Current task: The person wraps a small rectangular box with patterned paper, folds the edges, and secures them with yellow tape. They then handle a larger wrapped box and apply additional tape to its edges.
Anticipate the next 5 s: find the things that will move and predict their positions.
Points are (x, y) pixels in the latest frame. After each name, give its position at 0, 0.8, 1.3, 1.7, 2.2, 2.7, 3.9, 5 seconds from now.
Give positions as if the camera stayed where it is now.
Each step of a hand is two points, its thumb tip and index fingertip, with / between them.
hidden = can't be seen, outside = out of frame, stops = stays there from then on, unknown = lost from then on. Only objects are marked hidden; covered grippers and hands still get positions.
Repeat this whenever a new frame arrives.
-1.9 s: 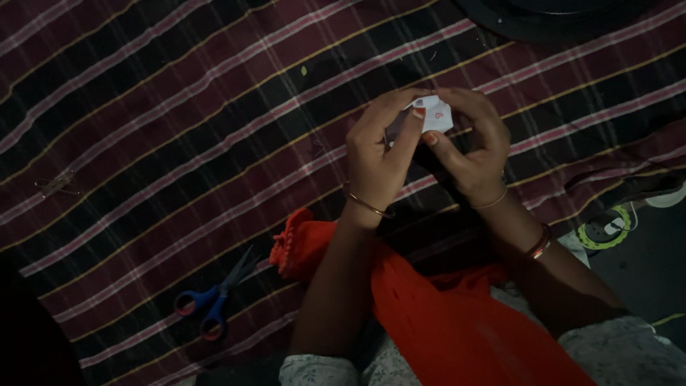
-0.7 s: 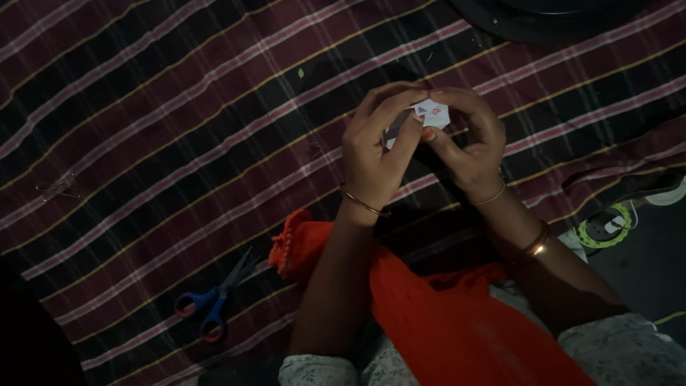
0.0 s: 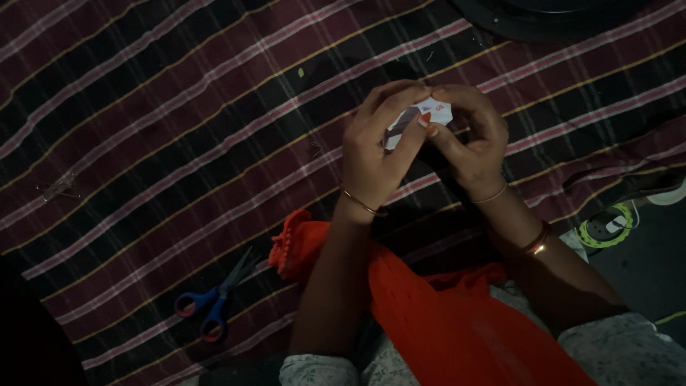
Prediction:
left hand: (424, 115)/(427, 88) (428, 127)/(434, 101) (429, 120)/(433, 114) (432, 122)/(436, 115) (434, 124)/(441, 111) (433, 121)/(440, 107) (434, 121)/(439, 107) (433, 125)/(441, 100)
right hand: (426, 123)/(436, 94) (432, 123)/(440, 100) (433, 119)/(440, 101) (436, 117)/(442, 101) (438, 114)/(445, 97) (437, 113)/(445, 95) (437, 111)/(444, 97) (444, 115)/(463, 74)

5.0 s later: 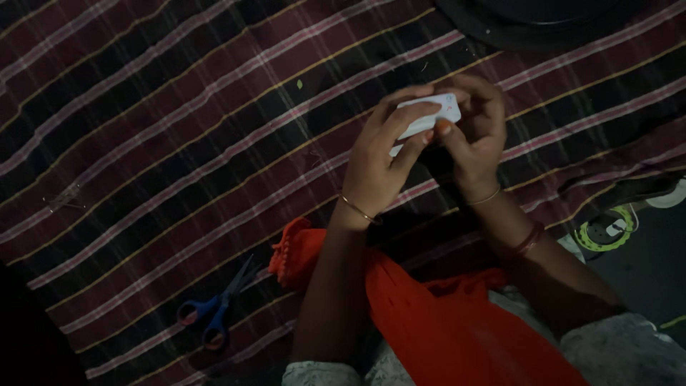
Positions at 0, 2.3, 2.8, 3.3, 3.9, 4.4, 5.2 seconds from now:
left hand: (432, 130)/(440, 106) (433, 135)/(435, 108) (428, 130)/(431, 108) (429, 130)/(434, 102) (429, 129)/(432, 100) (436, 134)/(429, 98) (433, 123)/(426, 89)

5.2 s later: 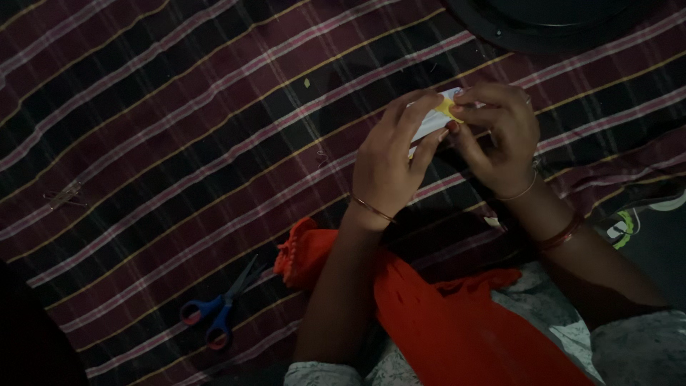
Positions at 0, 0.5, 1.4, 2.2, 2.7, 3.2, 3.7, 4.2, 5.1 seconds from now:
left hand: (445, 126)/(438, 92) (442, 132)/(440, 107) (444, 129)/(439, 102) (442, 127)/(437, 98) (439, 126)/(438, 94) (436, 130)/(437, 96) (436, 127)/(436, 95) (433, 128)/(432, 94) (435, 125)/(428, 90)
right hand: (449, 118)/(458, 109) (451, 126)/(458, 120) (450, 128)/(448, 113) (447, 126)/(454, 117) (446, 115)/(458, 103) (451, 121)/(452, 111) (450, 121)/(453, 113) (448, 121)/(472, 105) (443, 121)/(459, 101)

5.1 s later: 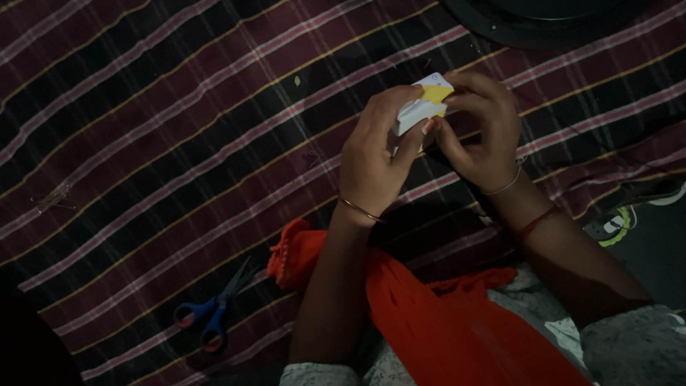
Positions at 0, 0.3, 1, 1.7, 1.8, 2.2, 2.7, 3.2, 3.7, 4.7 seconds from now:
small paper-wrapped box: (422, 105) (422, 107) (431, 129) (438, 116) (442, 117) (415, 111) (417, 131) (411, 128) (407, 122) (407, 120)
piece of yellow tape: (435, 95) (438, 97) (445, 122) (452, 107) (459, 106) (436, 106) hidden hidden hidden hidden
left hand: (425, 121)/(417, 86) (423, 124)/(418, 90) (438, 142)/(435, 115) (442, 134)/(421, 80) (446, 139)/(420, 77) (398, 126)/(398, 88) (401, 158)/(398, 86) (395, 130)/(373, 70) (473, 170)/(418, 101) (475, 187)/(421, 122)
right hand: (434, 117)/(449, 97) (434, 123)/(453, 82) (454, 125)/(455, 103) (459, 124)/(472, 67) (482, 111)/(485, 58) (501, 90)/(467, 63) (489, 84)/(458, 70) (418, 160)/(447, 79) (425, 156)/(450, 74) (416, 151)/(459, 66)

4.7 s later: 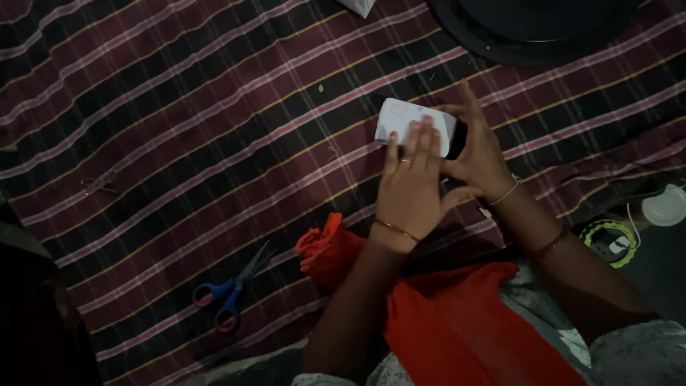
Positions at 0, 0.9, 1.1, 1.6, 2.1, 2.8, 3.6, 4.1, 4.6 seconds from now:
small paper-wrapped box: (415, 128) (414, 128) (337, 100) (262, 123) stops
large box in heart-patterned paper: (358, 6) (358, 6) (358, 6) (356, 2) outside (344, 1) (343, 27) (380, 72) (408, 129)
left hand: (480, 195)/(428, 131) (410, 156)/(403, 105) (340, 118)/(311, 88) (350, 61)/(293, 27) outside outside (351, 58)/(312, 54) (352, 128)/(324, 103) (355, 189)/(332, 151)
right hand: (422, 159)/(468, 79) (420, 155)/(463, 79) (425, 149)/(456, 81) (430, 140)/(457, 77) (421, 145)/(437, 89) (421, 148)/(436, 92) (454, 123)/(473, 84) (502, 105)/(518, 79) (512, 96)/(507, 83)

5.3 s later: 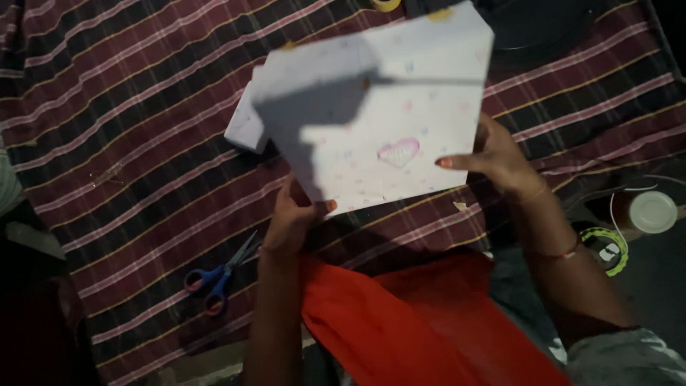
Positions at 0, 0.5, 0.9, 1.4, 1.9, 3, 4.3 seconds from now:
large box in heart-patterned paper: (377, 113) (395, 159) (386, 142) (389, 139) stops
yellow tape roll: (386, 4) hidden hidden hidden hidden hidden (447, 131)
left hand: (333, 206)/(323, 166) (323, 150)/(298, 122) (316, 139)/(300, 112) (321, 150)/(326, 125) (429, 170)/(420, 130) (397, 37)/(401, 28) (431, 143)/(428, 117)
right hand: (442, 164)/(444, 113) (450, 125)/(443, 87) (444, 110)/(453, 69) (469, 148)/(463, 129) (471, 150)/(464, 122) (467, 154)/(464, 122) (450, 162)/(462, 134)

